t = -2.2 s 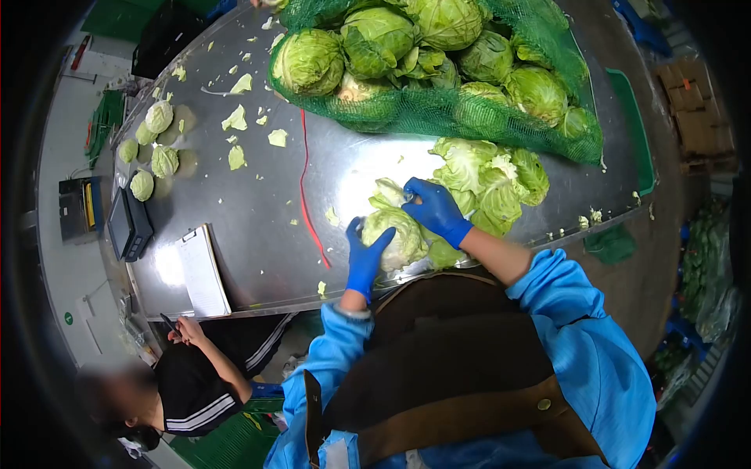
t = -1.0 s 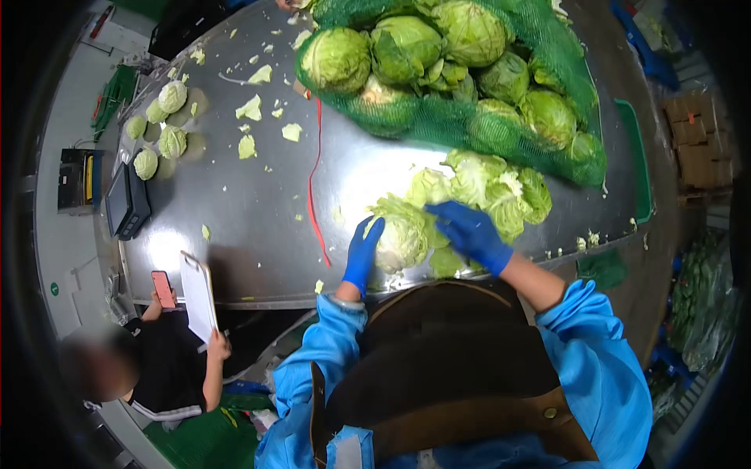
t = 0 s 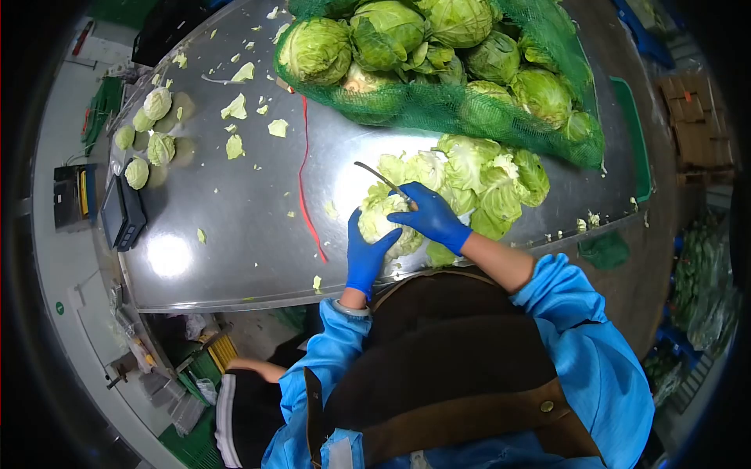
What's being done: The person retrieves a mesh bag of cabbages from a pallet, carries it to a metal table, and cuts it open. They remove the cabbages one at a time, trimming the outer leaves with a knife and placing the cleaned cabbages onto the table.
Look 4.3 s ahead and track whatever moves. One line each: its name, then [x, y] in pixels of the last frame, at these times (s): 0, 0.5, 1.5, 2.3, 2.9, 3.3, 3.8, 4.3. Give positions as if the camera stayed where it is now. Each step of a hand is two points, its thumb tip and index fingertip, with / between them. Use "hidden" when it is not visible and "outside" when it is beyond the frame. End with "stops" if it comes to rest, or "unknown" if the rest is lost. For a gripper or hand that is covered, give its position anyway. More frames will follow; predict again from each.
pale green cabbage: [390, 225] [387, 247] [393, 208] [392, 225] [392, 222] [386, 227] [364, 210] [395, 217]
curved knife: [385, 181] [393, 202] hidden [409, 159] hidden hidden hidden [585, 239]
left hand: [399, 233]/[363, 208] [391, 244]/[364, 223] [408, 227]/[368, 192] [404, 252]/[367, 206] [413, 241]/[372, 204] [400, 247]/[358, 209] [387, 222]/[377, 192] [392, 214]/[392, 195]
right hand: [393, 212]/[399, 196] [392, 230]/[398, 202] [409, 213]/[410, 181] [418, 179]/[427, 169] [411, 222]/[407, 193] [413, 221]/[412, 195] [485, 224]/[496, 195] [592, 226]/[586, 218]

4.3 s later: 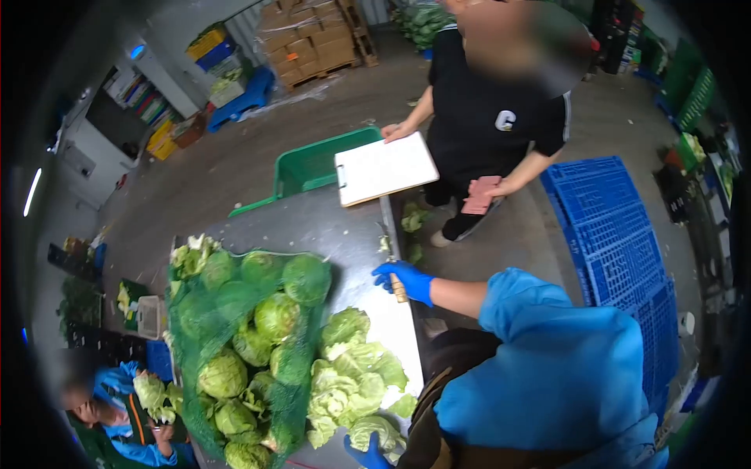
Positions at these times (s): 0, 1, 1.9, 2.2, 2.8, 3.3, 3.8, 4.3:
pale green cabbage: [373, 436] [368, 439] [326, 436] [329, 443] [321, 467] [317, 458] [330, 454] [323, 456]
curved knife: [393, 272] [341, 359] [332, 407] [331, 382] [328, 418] [313, 415] [344, 455] [329, 457]
left hand: [368, 441]/[356, 435] [368, 444]/[346, 440] [324, 450]/[328, 428] [329, 455]/[333, 432] [360, 443]/[336, 437] outside/[327, 441] [331, 458]/[337, 432] [329, 461]/[334, 435]
right hand: [378, 268]/[373, 274] [362, 379]/[361, 380] [344, 411]/[340, 402] [333, 402]/[318, 380] [337, 437]/[332, 431] [333, 434]/[324, 424] [358, 446]/[342, 439] [357, 458]/[346, 451]

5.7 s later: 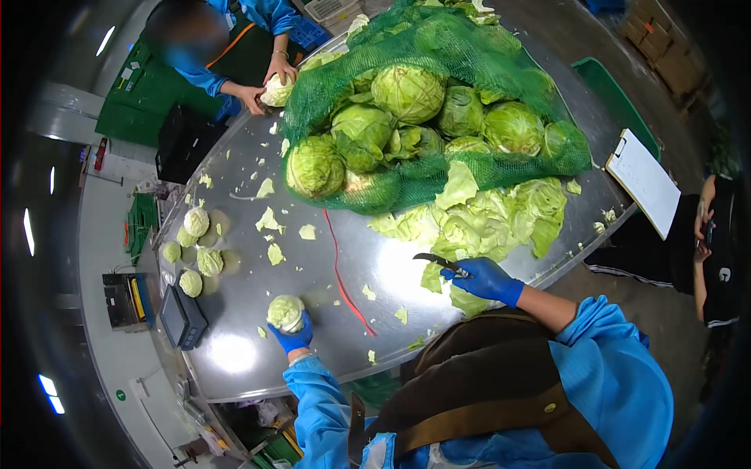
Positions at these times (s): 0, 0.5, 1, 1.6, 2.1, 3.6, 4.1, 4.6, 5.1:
pale green cabbage: [285, 313] [223, 297] stops
leafy green cabbage: [363, 136] [361, 142] [392, 160] [409, 247] [411, 262] [434, 278] [426, 289] [421, 303] [419, 287]
curved knife: [441, 263] [326, 114] [392, 175] [417, 239] hidden hidden hidden hidden [424, 264]
left hand: [303, 311]/[281, 305] [334, 191]/[362, 183] [346, 186]/[366, 172] [415, 268]/[393, 248] [423, 270]/[397, 244] [448, 298]/[406, 265] [430, 295]/[402, 274] [425, 320]/[392, 293] [427, 291]/[395, 281]
right hand: [451, 280]/[447, 272] [358, 131]/[347, 115] [407, 190]/[406, 165] [425, 280]/[424, 233] [450, 241]/[452, 227] [472, 279]/[475, 276] [447, 281]/[438, 268] [444, 248]/[445, 238] [438, 280]/[434, 264]

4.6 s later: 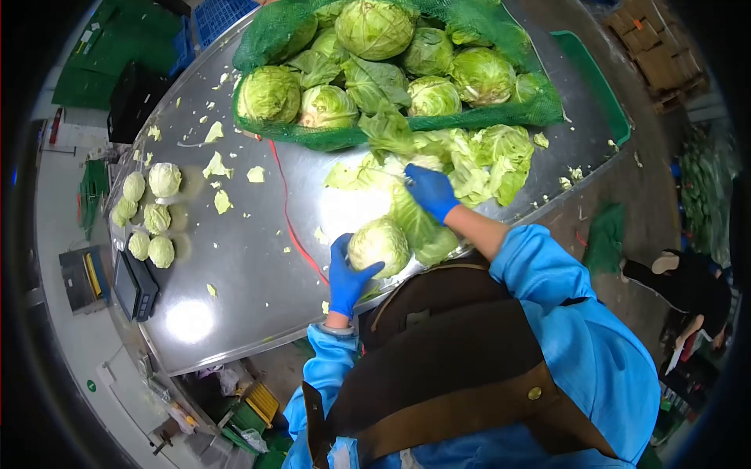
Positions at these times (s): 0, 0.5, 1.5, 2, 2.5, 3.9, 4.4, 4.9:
leafy green cabbage: [378, 247] [376, 231] [379, 233] [383, 236] [380, 253] [390, 223] [376, 229] [395, 222]
curved knife: hidden [382, 203] [378, 197] [376, 194] [385, 211] [392, 180] [374, 216] [377, 214]
left hand: [383, 264]/[347, 235] [385, 233]/[349, 223] [383, 237]/[355, 221] [392, 242]/[355, 222] [374, 253]/[355, 231] [408, 244]/[358, 216] [394, 248]/[347, 221] [407, 242]/[359, 214]
right hand: [403, 188]/[404, 178] [398, 220]/[392, 203] [401, 215]/[391, 195] [388, 204]/[391, 184] [392, 245]/[395, 207] [404, 201]/[401, 192] [400, 223]/[389, 206] [397, 193]/[390, 182]

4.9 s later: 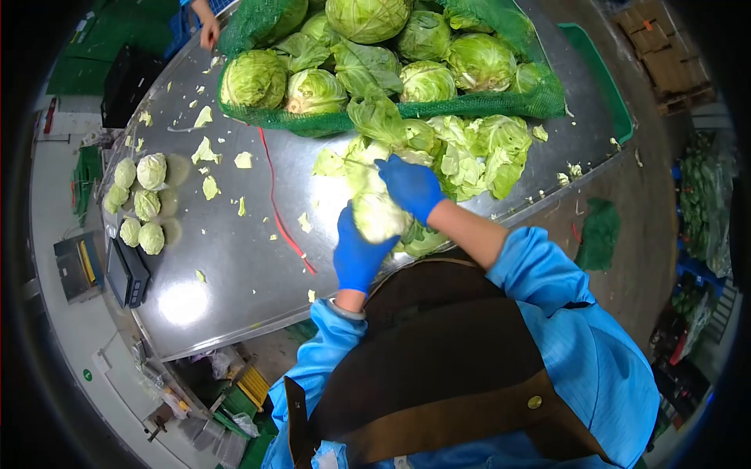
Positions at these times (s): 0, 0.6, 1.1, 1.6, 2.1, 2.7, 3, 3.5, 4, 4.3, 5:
leafy green cabbage: [381, 213] [374, 236] [382, 238] [380, 241] [379, 239] [378, 219] [385, 222] [387, 237] [364, 230] [368, 238] [369, 231]
curved knife: [362, 205] [365, 202] [378, 196] [381, 206] [378, 181] [385, 178] [391, 185] [391, 185] [391, 205] [355, 234] [370, 197]
left hand: [393, 234]/[344, 204] [366, 257]/[343, 233] [321, 227]/[314, 216] [349, 206]/[339, 207] [370, 233]/[349, 222] [338, 213]/[335, 209] [318, 216]/[314, 211] [359, 231]/[342, 225] [355, 230]/[330, 196] [361, 233]/[336, 193] [370, 246]/[329, 178]
right hand: [384, 183]/[378, 171] [377, 229]/[380, 196] [382, 245]/[384, 197] [390, 249]/[385, 202] [381, 212]/[385, 195] [389, 222]/[389, 188] [395, 231]/[393, 193] [392, 223]/[394, 203] [382, 221]/[373, 194] [381, 235]/[373, 212] [379, 211]/[379, 180]

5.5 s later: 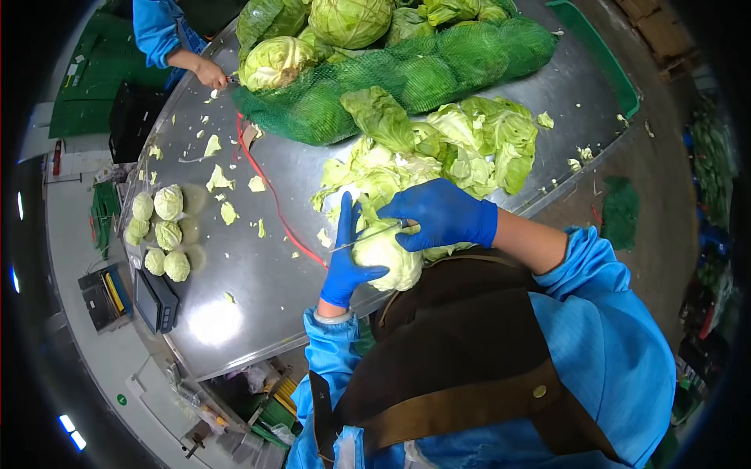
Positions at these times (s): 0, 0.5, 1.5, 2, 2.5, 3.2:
leafy green cabbage: [388, 254] [358, 232] [376, 216] [381, 239] [376, 236] [373, 239]
curved knife: [375, 233] [414, 204] [375, 199] [374, 192] [365, 268] [366, 243]
left hand: [390, 271]/[346, 196] [386, 242]/[349, 216] [396, 219]/[353, 200] [375, 239]/[354, 228] [362, 223]/[359, 210] [371, 255]/[340, 201]
right hand: [403, 234]/[387, 214] [400, 225]/[391, 182] [406, 199]/[387, 184] [381, 203]/[379, 187] [384, 254]/[365, 229] [398, 214]/[402, 205]

